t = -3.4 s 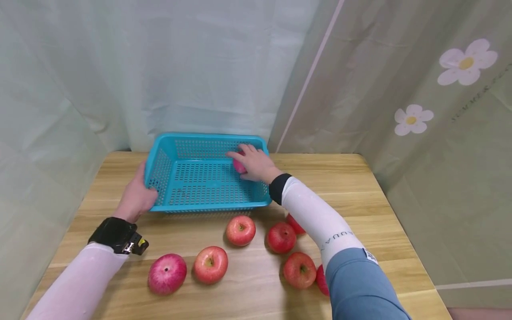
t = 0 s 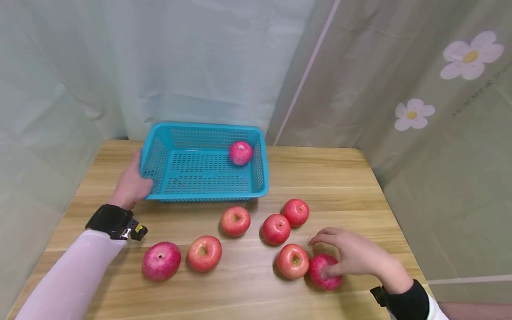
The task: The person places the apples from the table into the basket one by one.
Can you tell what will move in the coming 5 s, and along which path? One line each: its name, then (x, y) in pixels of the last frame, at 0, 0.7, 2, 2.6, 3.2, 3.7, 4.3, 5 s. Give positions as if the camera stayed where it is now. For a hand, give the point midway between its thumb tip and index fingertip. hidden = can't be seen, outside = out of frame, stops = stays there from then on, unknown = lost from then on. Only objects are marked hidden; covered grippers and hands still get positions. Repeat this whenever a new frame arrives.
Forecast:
mottled pink-red apple: (326, 272) (324, 274) (331, 260) (319, 234) (299, 215) (283, 202) (260, 182) (240, 175)
right hand: (307, 262) (308, 281) (318, 267) (306, 240) (286, 223) (268, 210) (243, 188) (222, 179)

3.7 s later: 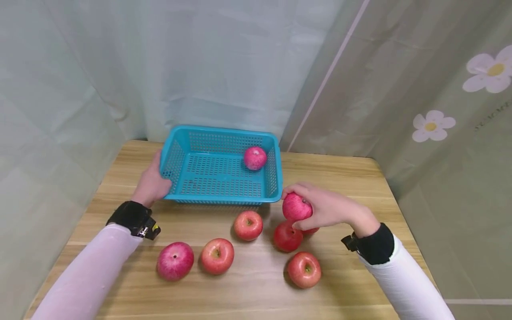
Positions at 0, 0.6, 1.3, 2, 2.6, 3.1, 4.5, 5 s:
mottled pink-red apple: (297, 208) (274, 187) (254, 179) (252, 182) (251, 185) stops
right hand: (281, 215) (257, 192) (236, 182) (236, 188) (235, 190) (234, 191) (231, 189) (229, 187)

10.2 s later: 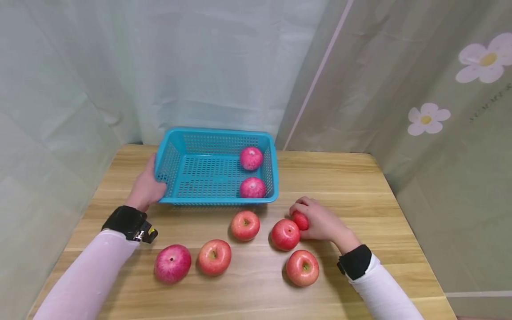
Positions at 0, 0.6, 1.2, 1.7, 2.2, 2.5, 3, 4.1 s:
small red apple: (301, 220) (302, 219) (303, 218) (306, 213) (308, 204) (307, 201) (305, 186) (243, 167)
right hand: (283, 226) (284, 226) (287, 224) (291, 219) (291, 207) (290, 203) (289, 189) (227, 171)

